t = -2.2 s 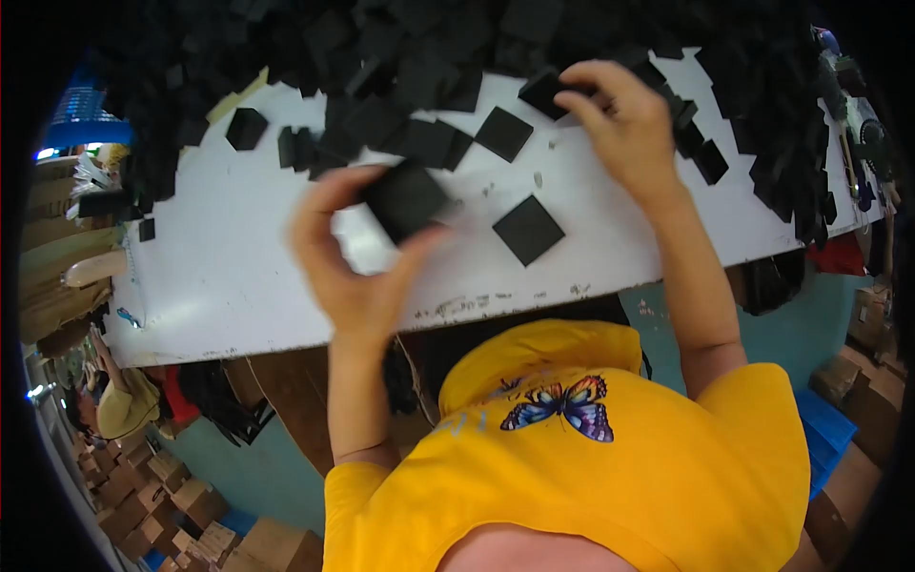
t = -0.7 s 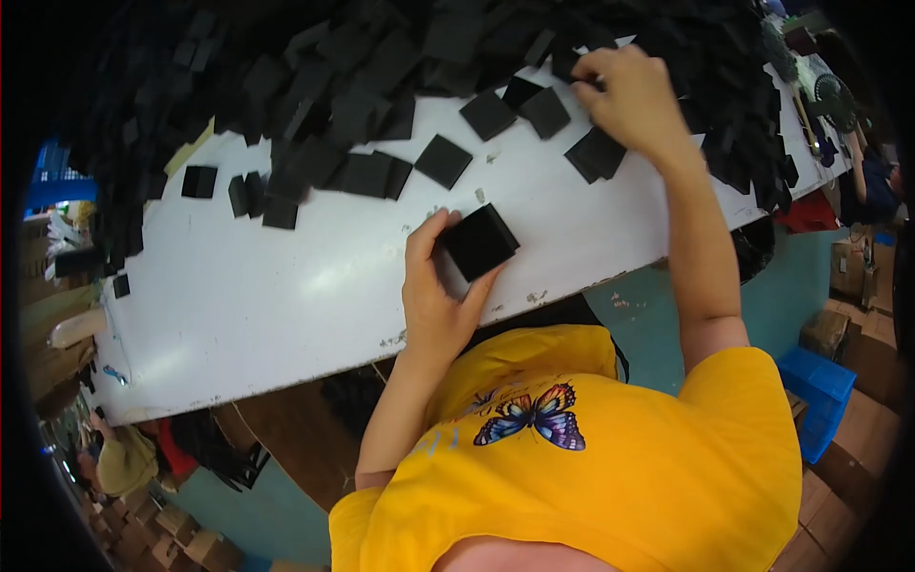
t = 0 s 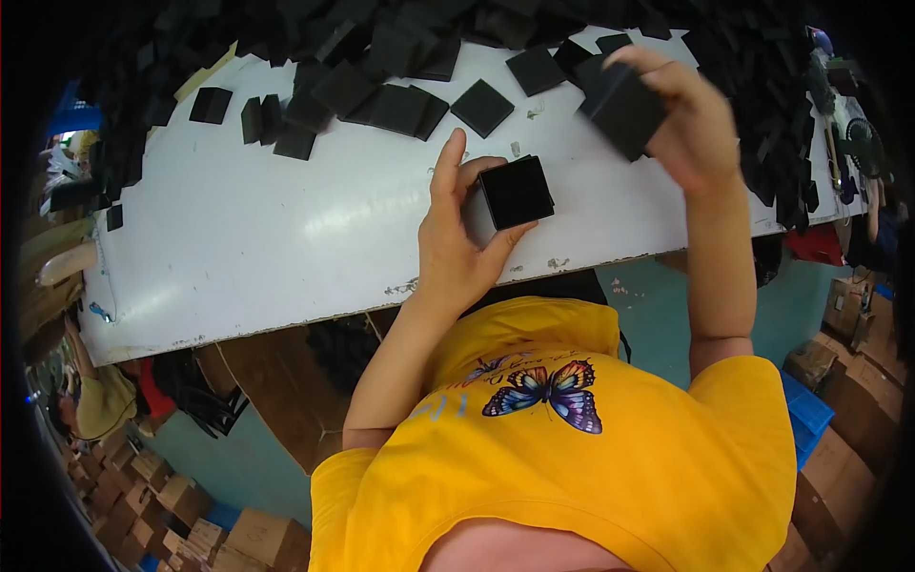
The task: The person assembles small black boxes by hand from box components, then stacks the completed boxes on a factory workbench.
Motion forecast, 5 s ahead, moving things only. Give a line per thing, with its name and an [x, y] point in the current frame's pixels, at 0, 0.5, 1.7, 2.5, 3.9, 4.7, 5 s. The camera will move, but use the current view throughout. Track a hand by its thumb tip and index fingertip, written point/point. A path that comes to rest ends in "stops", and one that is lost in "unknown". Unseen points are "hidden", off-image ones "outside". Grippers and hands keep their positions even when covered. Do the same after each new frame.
black box lid: [623, 109] [515, 185] [521, 191] [521, 191] hidden hidden hidden
black box base: hidden hidden [307, 53] [208, 112] [522, 197] [522, 187] [529, 184]
black foam insert: hidden hidden hidden [605, 70] [535, 187] stops
black box lid: hidden hidden hidden hidden hidden [623, 23] [557, 107]
left hand: [529, 224]/[456, 131] [530, 227]/[466, 125] [289, 45]/[288, 21] [235, 112]/[178, 103] [539, 233]/[506, 157] [547, 226]/[480, 123] [546, 226]/[470, 114]
right hand: [651, 69]/[613, 59] [488, 150]/[500, 146] [608, 127]/[596, 94] [614, 100]/[616, 89] [540, 158]/[535, 141] [655, 29]/outside [587, 81]/[554, 64]

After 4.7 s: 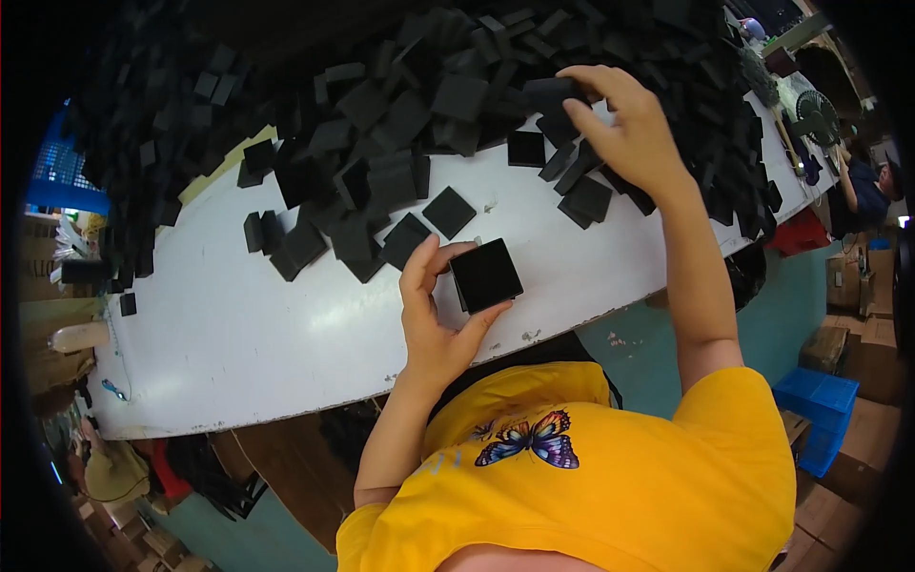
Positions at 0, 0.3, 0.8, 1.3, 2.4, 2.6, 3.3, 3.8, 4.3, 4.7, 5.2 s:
black box lid: [552, 103] [504, 200] [490, 273] [516, 276] [484, 279] [484, 279] hidden hidden hidden hidden hidden
black box base: hidden hidden hidden hidden [281, 188] [223, 200] [478, 284] [491, 278] [494, 275] [493, 286] [480, 292]
black foam insert: [526, 149] [526, 149] [526, 149] [526, 149] [526, 149] [523, 146] [482, 267] [492, 277] [493, 274] [502, 292] hidden
black box lid: hidden hidden hidden hidden hidden hidden hidden hidden [544, 105] [489, 244] [491, 281]
left hand: [508, 307]/[435, 236] [507, 307]/[426, 229] [505, 306]/[453, 234] [487, 302]/[429, 217] [285, 186]/[272, 190] [246, 208]/[181, 198] [503, 305]/[444, 246] [507, 308]/[474, 299] [516, 313]/[436, 227] [512, 313]/[429, 221] [497, 311]/[478, 228]
right hand: [572, 106]/[564, 75] [511, 183]/[486, 172] [481, 265]/[467, 247] [488, 324]/[464, 274] [544, 168]/[547, 152] [530, 157]/[531, 147] [536, 327]/[511, 298] [548, 148]/[557, 141] [572, 112]/[562, 84] [481, 221]/[467, 220] [486, 319]/[475, 239]

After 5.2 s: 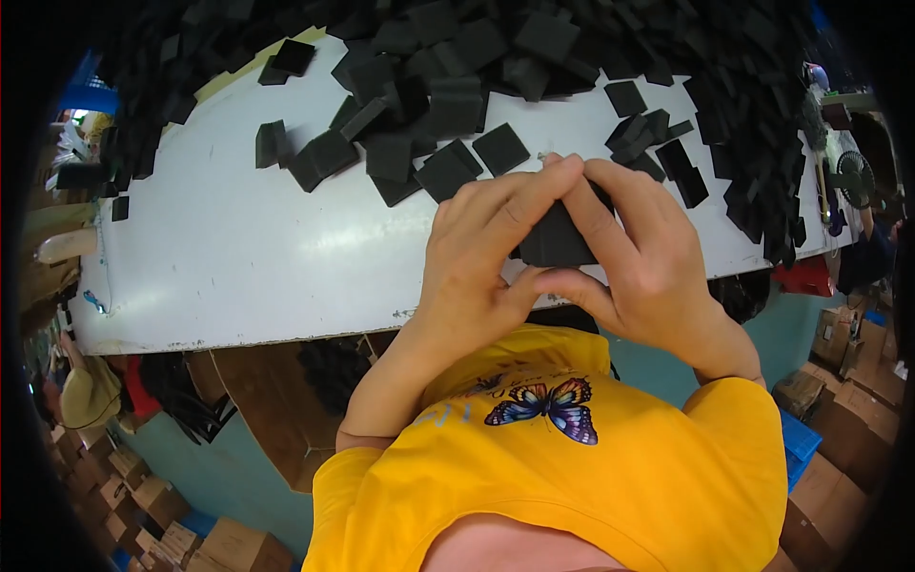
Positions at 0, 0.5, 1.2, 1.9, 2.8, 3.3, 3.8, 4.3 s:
black box base: [546, 237] [537, 227] [562, 222] [562, 222] hidden hidden hidden hidden
black box base: hidden hidden hidden [458, 107] [573, 224] stops
black foam insert: hidden hidden hidden hidden [636, 102] [673, 108] [601, 215] [587, 214]
left hand: [552, 263]/[569, 167] [559, 261]/[572, 225] [359, 75]/[362, 42] [448, 189]/[498, 109] [579, 266]/[588, 144] [582, 263]/[552, 120] [582, 264]/[570, 159] [574, 257]/[561, 204]
right hand: [549, 269]/[562, 179] [539, 267]/[545, 166] [630, 179]/[634, 148] [637, 130]/[644, 111] [632, 118]/[643, 91] [696, 104]/[690, 83] [622, 190]/[619, 172] [631, 71]/[624, 60]

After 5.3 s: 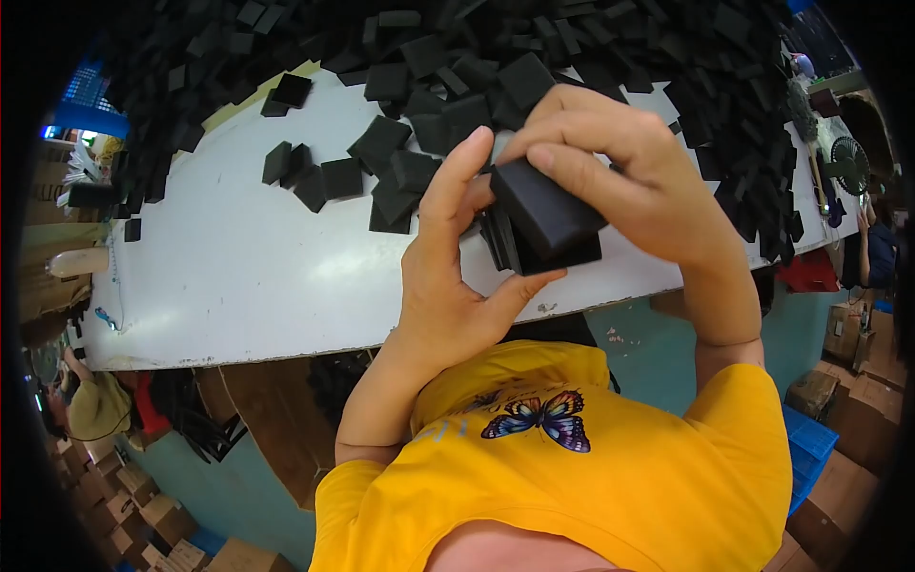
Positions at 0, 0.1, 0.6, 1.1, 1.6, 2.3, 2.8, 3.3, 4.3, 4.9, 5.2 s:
black box base: [552, 243] [544, 232] [530, 241] [524, 244] [537, 232] [537, 232] hidden hidden hidden hidden hidden
black box lid: [548, 204] [551, 217] [540, 235] [540, 238] [537, 229] [537, 229] hidden hidden hidden hidden hidden
black box base: hidden hidden hidden hidden hidden [315, 85] [576, 229] [572, 244] [567, 215] [552, 218] [549, 235]
black foam insert: hidden hidden hidden hidden hidden [684, 144] [593, 214] [580, 235] [568, 216] hidden hidden
black box lid: hidden hidden hidden hidden hidden hidden hidden hidden [575, 93] [585, 202] [576, 225]
left hand: [555, 271]/[475, 130] [558, 272]/[488, 136] [528, 264]/[543, 176] [542, 263]/[544, 212] [433, 188]/[326, 81] [340, 110]/[273, 68] [582, 295]/[492, 128] [576, 284]/[569, 193] [581, 276]/[497, 119] [578, 277]/[507, 119] [571, 265]/[556, 132]
right hand: [543, 162]/[521, 157] [556, 172]/[532, 161] [539, 216]/[540, 165] [548, 209]/[521, 160] [680, 169]/[671, 134] [694, 152]/[705, 130] [617, 176]/[601, 150] [585, 191]/[575, 168] [581, 111]/[589, 93] [622, 286]/[576, 188] [594, 299]/[561, 221]

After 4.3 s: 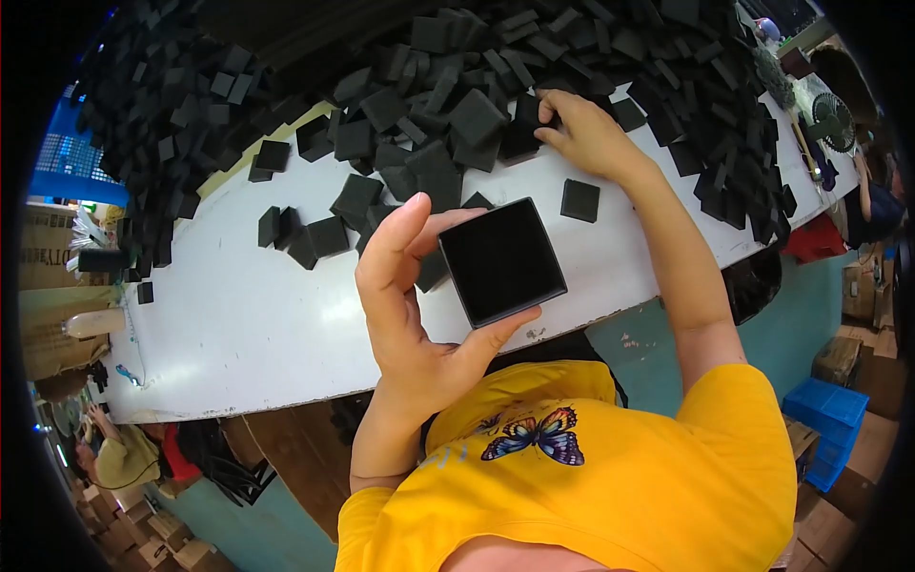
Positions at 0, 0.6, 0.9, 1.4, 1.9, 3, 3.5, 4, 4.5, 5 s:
black box base: [502, 262] [483, 270] [478, 287] [488, 274] [482, 271] [250, 474] hidden hidden hidden hidden
black box lid: [533, 117] [499, 256] [500, 275] [511, 261] [502, 259] [238, 469] hidden hidden hidden hidden
black box base: hidden hidden hidden hidden hidden hidden hidden [290, 151] [273, 157] [382, 313]
black foam insert: hidden hidden hidden hidden hidden hidden hidden [399, 213] [399, 213] [378, 225]
left hand: [536, 310]/[412, 193] [528, 314]/[418, 193] [517, 305]/[458, 199] [525, 305]/[475, 202] [523, 301]/[478, 235] [258, 503]/[217, 485] [249, 295]/[207, 287] [307, 235]/[269, 191] [297, 167]/[278, 157] [419, 325]/[344, 282]
right hand: [542, 134]/[547, 115] [552, 325]/[484, 247] [532, 338]/[476, 278] [538, 334]/[497, 271] [510, 309]/[485, 269] [368, 496]/[320, 450] [367, 296]/[338, 268] [430, 248]/[418, 235] [417, 263]/[403, 246] [401, 229]/[377, 215]

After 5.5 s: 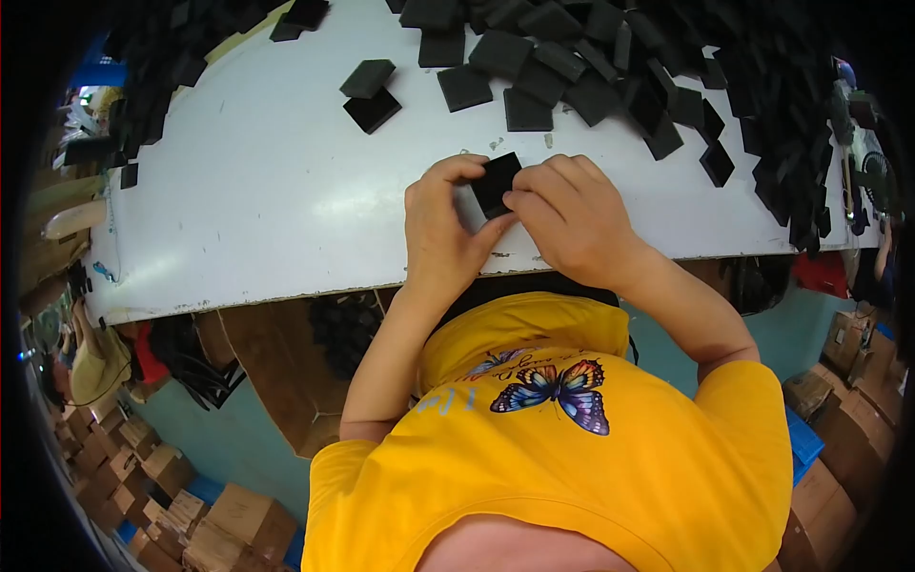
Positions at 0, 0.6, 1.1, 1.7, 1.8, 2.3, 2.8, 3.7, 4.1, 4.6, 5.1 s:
black box base: [493, 192] [510, 185] [533, 183] [536, 195] [537, 191] [529, 198] [525, 205] [528, 202] [536, 204] [539, 204] [533, 186]
black foam insert: [499, 183] [498, 185] [518, 184] [529, 196] [532, 192] hidden hidden hidden hidden hidden hidden
black box lid: hidden hidden hidden [726, 125] [704, 130] [540, 189] [533, 199] [532, 196] [540, 202] [540, 202] [532, 184]
left hand: [510, 217]/[477, 165] [512, 219]/[514, 202] [524, 215]/[513, 179] [529, 229]/[503, 149] [531, 227]/[506, 142] [522, 231]/[504, 140] [516, 232]/[517, 148] [520, 233]/[525, 156] [529, 235]/[540, 173] [523, 235]/[537, 179] [216, 25]/outside
right hand: [523, 217]/[517, 197] [703, 137]/[737, 115] [698, 81]/[708, 72] [742, 122]/[750, 121] [718, 126]/[730, 113] [545, 226]/[541, 173] [543, 239]/[519, 191] [539, 244]/[518, 187] [548, 252]/[523, 219] [548, 264]/[519, 223] [593, 147]/[583, 99]

